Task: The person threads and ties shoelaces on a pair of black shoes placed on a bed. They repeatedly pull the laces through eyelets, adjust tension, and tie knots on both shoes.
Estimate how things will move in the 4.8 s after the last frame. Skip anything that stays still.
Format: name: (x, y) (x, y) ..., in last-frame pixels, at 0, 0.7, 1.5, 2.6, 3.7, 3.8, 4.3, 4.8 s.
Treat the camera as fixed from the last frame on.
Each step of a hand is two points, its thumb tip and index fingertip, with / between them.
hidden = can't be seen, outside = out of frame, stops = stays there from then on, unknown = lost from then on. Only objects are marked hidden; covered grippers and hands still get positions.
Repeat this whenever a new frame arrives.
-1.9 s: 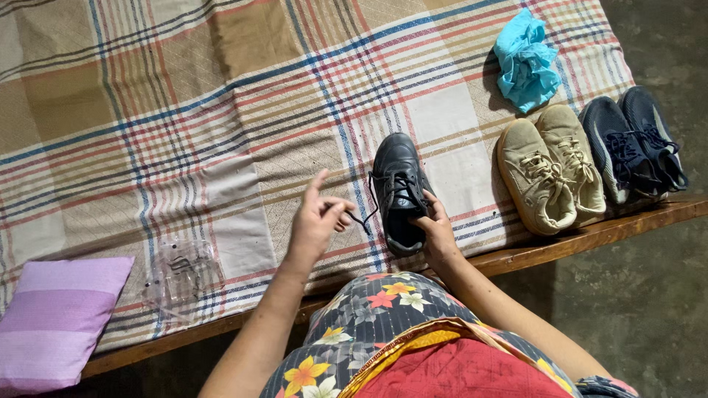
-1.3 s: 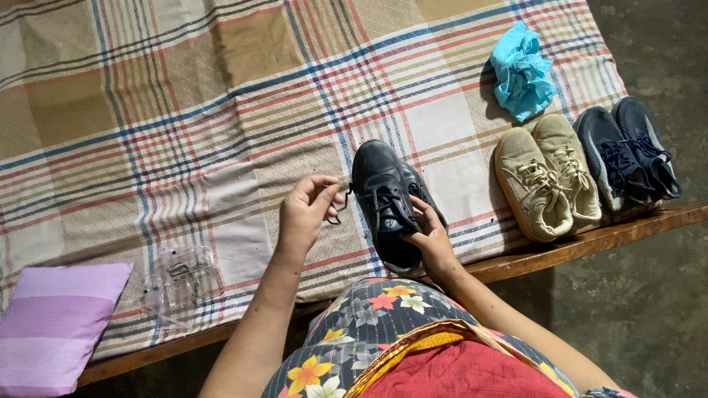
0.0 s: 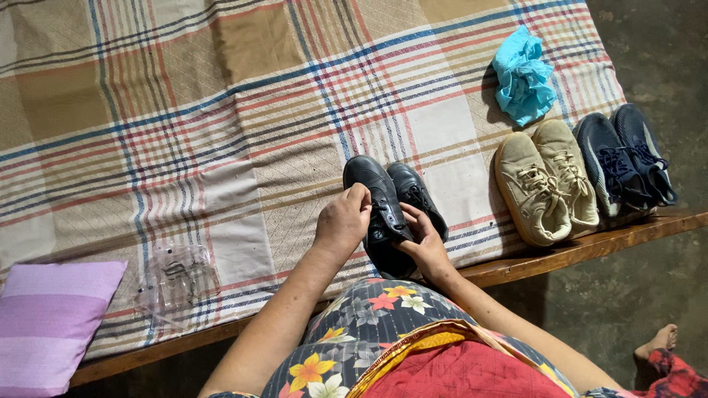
black shoelace: (376, 202) (379, 205) (388, 207) (395, 202) (398, 204) (399, 204) (403, 203) (405, 205)
left hand: (370, 207)/(364, 199) (371, 209)/(364, 200) (387, 205)/(381, 200) (394, 202)/(389, 197) (386, 212)/(392, 204) (388, 208)/(394, 201) stops
right hand: (394, 244)/(400, 205) (393, 244)/(394, 204) (406, 196)/(396, 199) (414, 216)/(416, 195) (405, 220)/(400, 202) (407, 219)/(400, 201) (401, 219)/(398, 203) (403, 229)/(403, 200)

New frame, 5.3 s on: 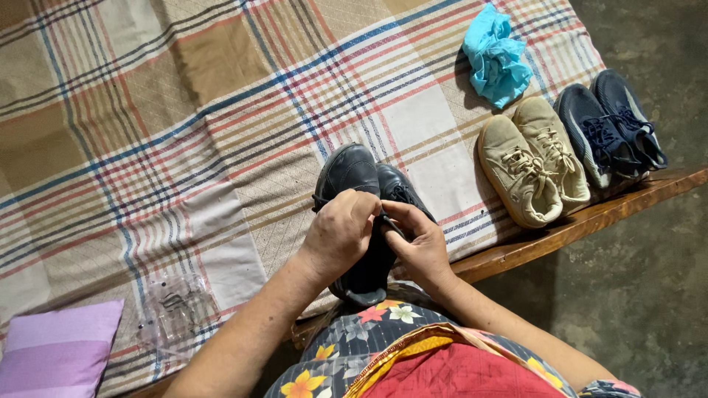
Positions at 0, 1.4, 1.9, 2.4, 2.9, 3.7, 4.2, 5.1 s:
black leather shoe: (356, 223) (350, 233) (350, 224) (353, 239) (357, 234) (355, 230) stops
black shoelace: (381, 210) (358, 224) (362, 216) (417, 203) (377, 223) (353, 231) stops
left hand: (368, 218)/(371, 210) (348, 232)/(326, 210) (338, 247)/(328, 234) (334, 258)/(329, 246) (351, 241)/(343, 234) (350, 239)/(347, 232) stops
right hand: (386, 233)/(382, 204) (374, 217)/(374, 218) (395, 203)/(395, 202) (552, 144)/(548, 144) (396, 202)/(400, 197) (360, 233)/(360, 230) (363, 234)/(367, 230) (359, 235)/(366, 229)

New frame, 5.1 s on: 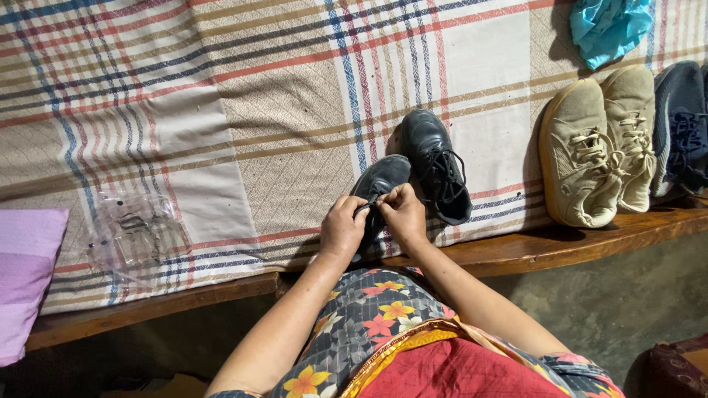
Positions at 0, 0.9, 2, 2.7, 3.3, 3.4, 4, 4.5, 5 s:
black leather shoe: (374, 201) (374, 203) (362, 202) (364, 199) (359, 198) stops
black shoelace: (373, 200) (372, 195) (280, 187) (353, 183) (356, 188) (355, 187) (357, 188) (365, 199) (390, 193)
left hand: (367, 209)/(363, 204) (364, 192)/(361, 192) (68, 150)/(78, 149) (371, 197)/(370, 190) (373, 207)/(370, 204) (372, 209)/(369, 206) (369, 207)/(364, 198) (314, 195)/(311, 192) (327, 215)/(324, 212)
right hand: (380, 203)/(391, 199) (380, 206)/(389, 202) (381, 225)/(392, 217) (376, 219)/(383, 208) (384, 209)/(380, 205) (383, 209)/(380, 206) (380, 206)/(377, 203) (421, 176)/(420, 177) (491, 154)/(486, 154)

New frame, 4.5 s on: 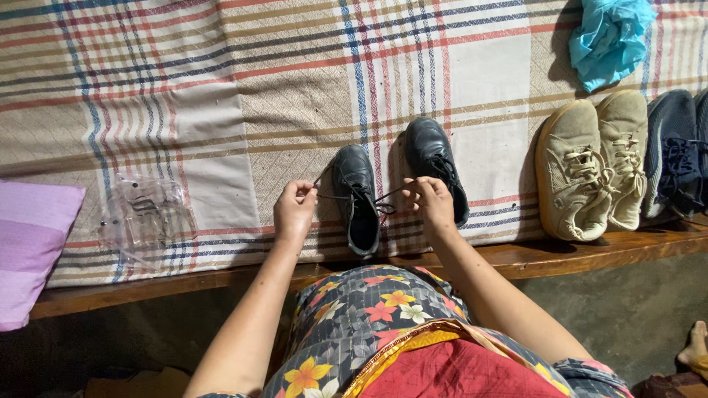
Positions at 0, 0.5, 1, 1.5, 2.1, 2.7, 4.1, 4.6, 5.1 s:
black shoelace: (365, 198) (390, 192) (422, 184) (414, 186) (372, 188) (365, 196) (365, 197) (335, 209) (344, 209)
left hand: (316, 191)/(313, 189) (328, 213)/(324, 209) (340, 218)/(335, 212) (358, 224)/(338, 205) (356, 220)/(339, 200) (350, 220)/(343, 213) (351, 210)/(350, 210) (217, 193)/(225, 191) (239, 201)/(241, 204)
right hand: (421, 179)/(419, 179) (489, 157)/(484, 158) (565, 153)/(553, 151) (528, 158)/(526, 159) (385, 212)/(396, 203) (361, 216)/(362, 208) (358, 217)/(362, 209) (378, 228)/(394, 220) (390, 203)/(395, 183)

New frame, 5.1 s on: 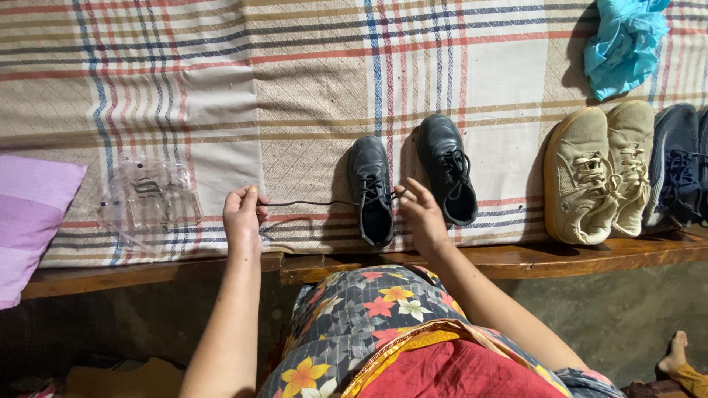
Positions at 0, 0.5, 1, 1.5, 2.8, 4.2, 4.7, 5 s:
black shoelace: (356, 201) (373, 201) (372, 197) (375, 194) (374, 192) (377, 195) (371, 197) (368, 196)
left hand: (251, 186)/(253, 189) (283, 219)/(282, 216) (320, 210)/(318, 209) (358, 198)/(355, 197) (359, 199)/(357, 197) (362, 198)/(359, 200) (356, 202)/(352, 197) (352, 203)/(350, 202)
right hand: (404, 199)/(408, 180) (450, 228)/(448, 221) (411, 242)/(409, 235) (385, 209)/(399, 194) (386, 204)/(389, 201) (390, 222)/(400, 210) stops

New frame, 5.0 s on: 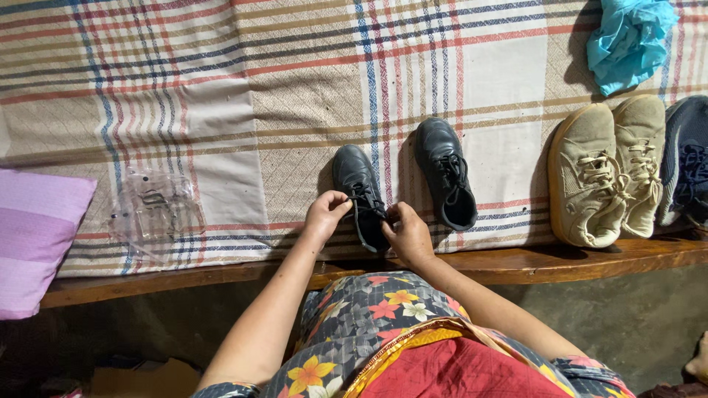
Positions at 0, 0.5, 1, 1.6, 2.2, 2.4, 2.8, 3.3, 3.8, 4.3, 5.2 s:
black leather shoe: (361, 198) (362, 205) (375, 200) (377, 202) (379, 200) (379, 200) (384, 202) (381, 200) stops
black shoelace: (364, 198) (367, 205) (380, 200) (381, 202) (384, 204) (381, 202) (395, 206) (385, 201) (387, 201) (381, 207) (377, 199)
left hand: (350, 205)/(347, 203) (355, 208)/(351, 202) (361, 197)/(363, 198) (364, 194)/(364, 197) (365, 209)/(359, 211) (358, 199)/(351, 204) (388, 207)/(387, 201) (366, 194)/(361, 192) (382, 198)/(377, 193) (363, 214)/(359, 214) (374, 214)/(360, 195)
right hand: (382, 223)/(392, 213) (389, 224)/(396, 217) (400, 223)/(409, 217) (402, 226)/(409, 220) (415, 226)/(406, 228) (406, 230)/(411, 221) (399, 222)/(408, 205) (398, 220)/(406, 212) (396, 221)/(405, 213) (397, 214)/(406, 210) (397, 200)/(397, 189)

